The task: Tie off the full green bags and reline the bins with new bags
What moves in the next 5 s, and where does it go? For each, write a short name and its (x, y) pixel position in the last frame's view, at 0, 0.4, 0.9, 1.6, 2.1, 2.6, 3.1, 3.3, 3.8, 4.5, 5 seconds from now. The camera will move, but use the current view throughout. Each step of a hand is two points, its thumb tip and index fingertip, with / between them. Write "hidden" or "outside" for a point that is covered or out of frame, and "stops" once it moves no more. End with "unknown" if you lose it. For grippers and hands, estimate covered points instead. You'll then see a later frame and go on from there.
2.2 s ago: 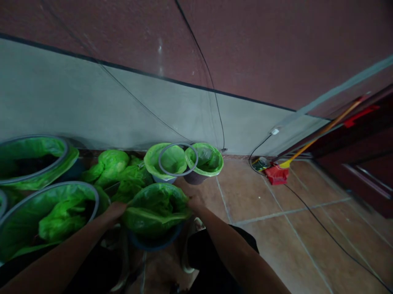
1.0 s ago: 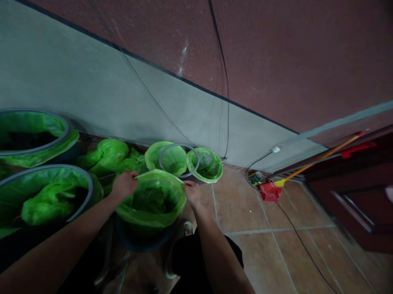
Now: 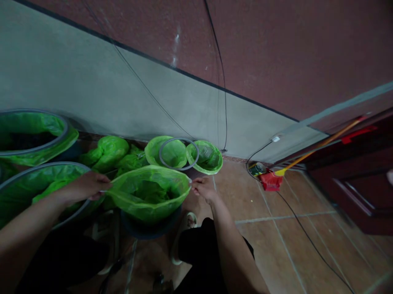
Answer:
filled green drawstring bag: (150, 194) (150, 199) (152, 200) (152, 208) (150, 204) (151, 207) stops
left hand: (116, 187)/(111, 191) (130, 173)/(132, 171) (153, 168)/(153, 167) (166, 187)/(166, 195) (157, 176)/(157, 184) (163, 179)/(164, 186) (167, 198)/(169, 203) (170, 195)/(169, 203) (163, 186)/(159, 193) (161, 189)/(164, 191) (160, 186)/(161, 190)

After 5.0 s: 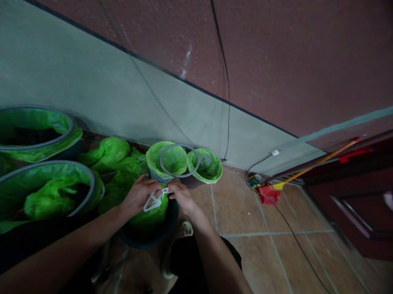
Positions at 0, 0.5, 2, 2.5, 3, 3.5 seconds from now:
right hand: (169, 185)/(168, 191) (164, 190)/(167, 191) (169, 184)/(163, 183) (162, 194)/(164, 199) (164, 198)/(160, 199) (161, 194)/(161, 201)

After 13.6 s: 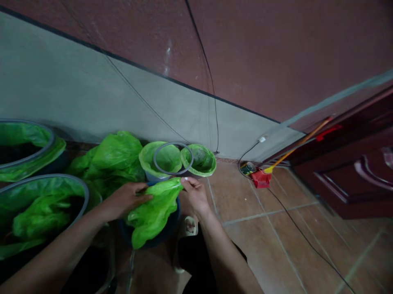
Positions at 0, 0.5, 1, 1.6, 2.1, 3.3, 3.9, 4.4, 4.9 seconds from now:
empty green bin liner: (154, 209) (155, 199) (158, 195) (152, 181) (152, 195) (174, 212) (172, 238) (168, 233) (174, 225)
left hand: (154, 196)/(150, 199) (155, 186)/(152, 190) (124, 185)/(125, 186) (101, 169)/(103, 165) (116, 170)/(119, 166) (143, 185)/(139, 190) (153, 184)/(152, 177) (152, 184)/(149, 172) (157, 190)/(155, 195)
right hand: (180, 178)/(179, 184) (174, 192)/(173, 187) (210, 183)/(212, 182) (214, 177)/(216, 178) (205, 185)/(206, 178) (211, 179)/(208, 181) (175, 202)/(181, 182) (176, 194)/(173, 195) (191, 184)/(189, 187)

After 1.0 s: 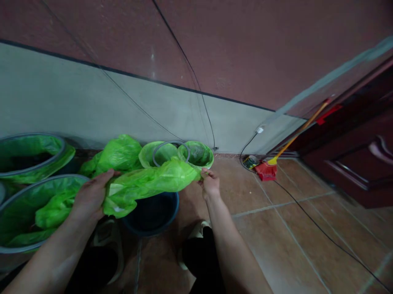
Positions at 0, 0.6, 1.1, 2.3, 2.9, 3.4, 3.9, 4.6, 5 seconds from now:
empty green bin liner: (150, 182) (145, 171) (146, 182) (164, 195) (161, 214) (158, 212) (163, 205) (155, 218) (157, 209)
left hand: (118, 173)/(119, 174) (100, 161)/(101, 157) (113, 162)/(115, 159) (133, 171)/(132, 176) (141, 169)/(144, 166) (140, 169)/(140, 162) (146, 175)/(146, 181) (142, 167)/(144, 163) (149, 179)/(148, 167)
right hand: (201, 171)/(203, 170) (205, 166)/(208, 167) (194, 172)/(196, 166) (198, 166)/(197, 168) (162, 184)/(168, 168) (165, 180)/(163, 181) (177, 169)/(177, 173) (146, 196)/(158, 171) (167, 178)/(164, 180)

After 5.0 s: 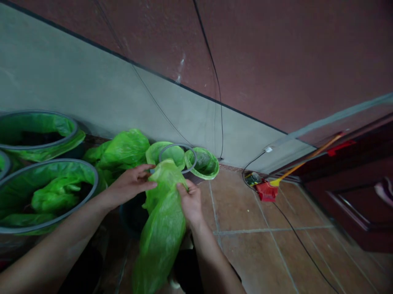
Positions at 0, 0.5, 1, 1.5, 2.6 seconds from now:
empty green bin liner: (163, 216) (177, 211) (175, 222) (185, 214) (178, 201)
left hand: (161, 183)/(160, 169) (139, 161)/(139, 150) (169, 183)/(172, 166) (171, 200)/(173, 203) (131, 171)/(130, 167)
right hand: (177, 184)/(173, 186) (200, 178)/(199, 178) (171, 182)/(167, 182) (211, 175)/(209, 176) (248, 182)/(245, 185)

